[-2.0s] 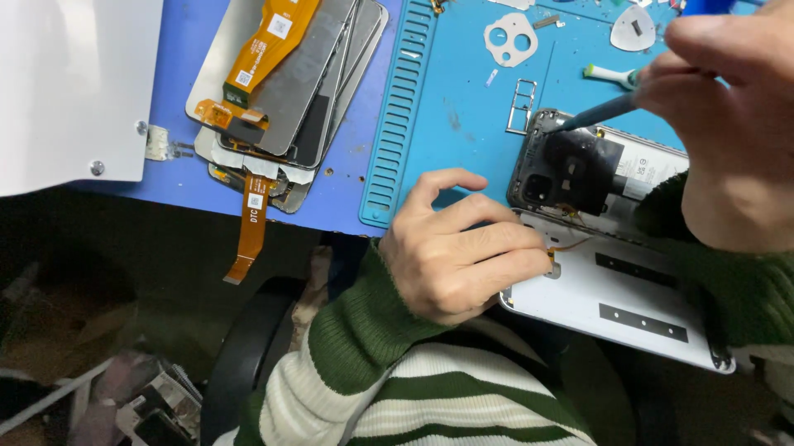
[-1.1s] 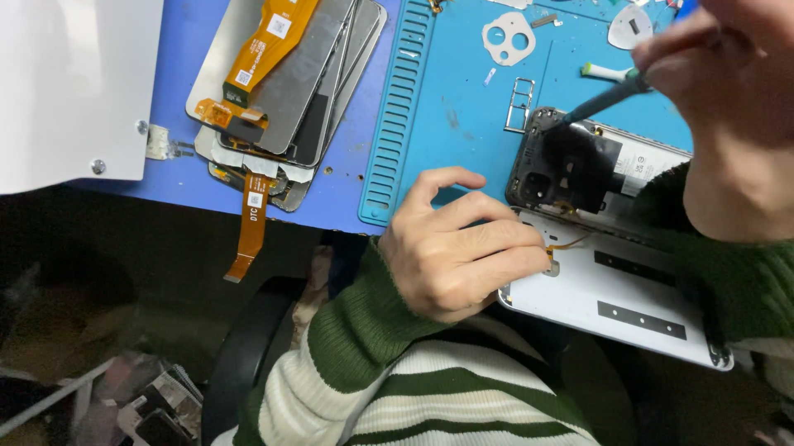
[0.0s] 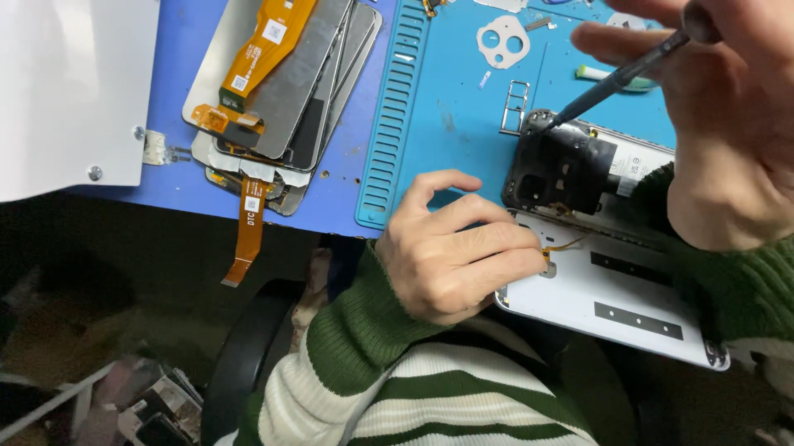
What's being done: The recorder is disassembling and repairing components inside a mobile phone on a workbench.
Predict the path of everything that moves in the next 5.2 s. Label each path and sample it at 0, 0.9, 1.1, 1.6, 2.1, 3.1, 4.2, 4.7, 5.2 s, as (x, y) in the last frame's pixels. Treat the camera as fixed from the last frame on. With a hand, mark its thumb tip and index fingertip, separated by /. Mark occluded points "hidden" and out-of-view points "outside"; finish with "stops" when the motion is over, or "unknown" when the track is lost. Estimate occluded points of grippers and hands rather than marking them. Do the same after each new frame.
slim gray precision screwdriver: (627, 76) (628, 74) (626, 87) (616, 102) (625, 75) (635, 65) (633, 56) (632, 47) (635, 47)
right hand: (703, 41)/outside (680, 43)/outside (668, 30)/(622, 27) (640, 70)/(669, 21) (687, 59)/outside (689, 22)/(665, 11) (679, 17)/(645, 19) (669, 29)/outside (694, 8)/outside

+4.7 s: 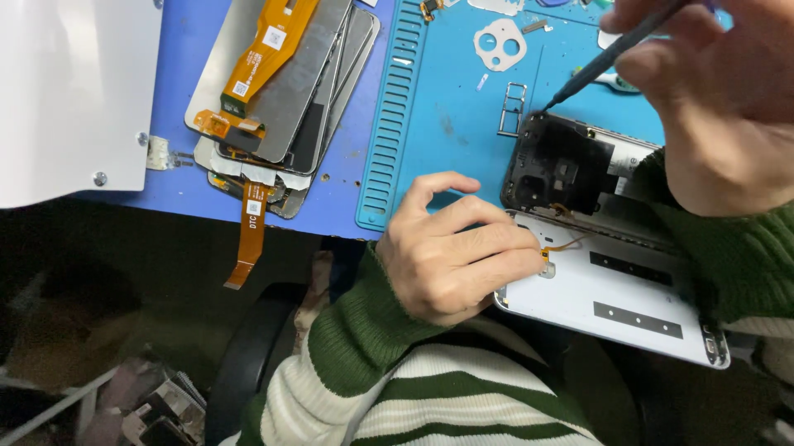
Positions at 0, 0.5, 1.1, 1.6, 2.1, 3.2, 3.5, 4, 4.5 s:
slim gray precision screwdriver: (618, 50) (622, 50) (616, 63) (614, 45) (619, 51) (641, 64) (639, 63) (613, 70) (623, 55)
right hand: (653, 32)/(658, 1) (678, 11)/(622, 2) (654, 28)/(607, 40) (671, 29)/outside outside/(604, 29) (694, 26)/(669, 8) (680, 24)/(666, 14) (627, 32)/outside (688, 27)/outside

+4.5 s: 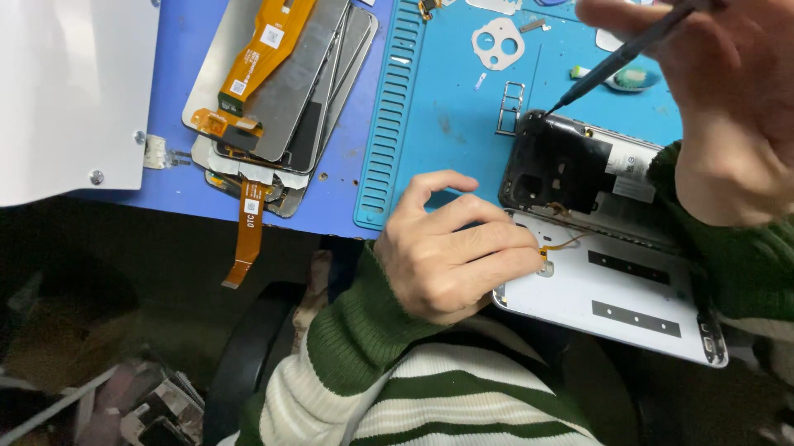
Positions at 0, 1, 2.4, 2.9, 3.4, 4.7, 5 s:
slim gray precision screwdriver: (624, 55) (618, 62) (624, 60) (630, 61) hidden outside outside
left hand: (518, 244)/(541, 259) (512, 243)/(537, 262) (511, 247)/(538, 264) (510, 244)/(539, 262) (535, 256)/(553, 272) (566, 293)/(564, 291) (560, 297)/(560, 289)
right hand: (689, 27)/outside (659, 23)/(647, 35) (679, 10)/(613, 29) (663, 18)/(656, 18) unknown

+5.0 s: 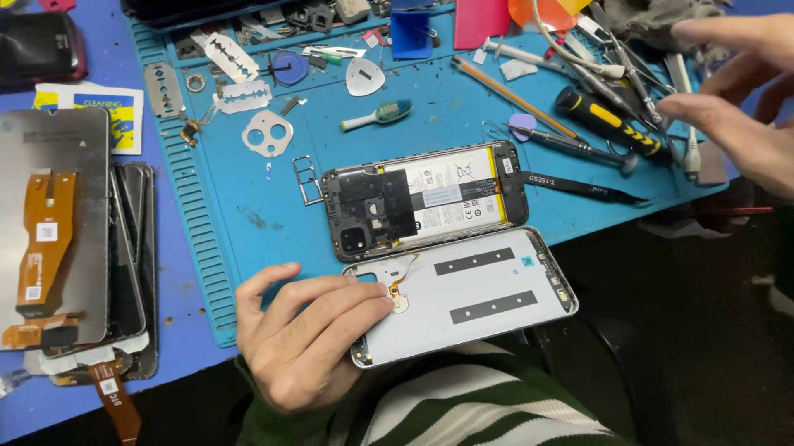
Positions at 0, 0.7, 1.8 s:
right hand: (656, 105)/(670, 50) (691, 104)/(696, 35) (573, 179)/(584, 138)

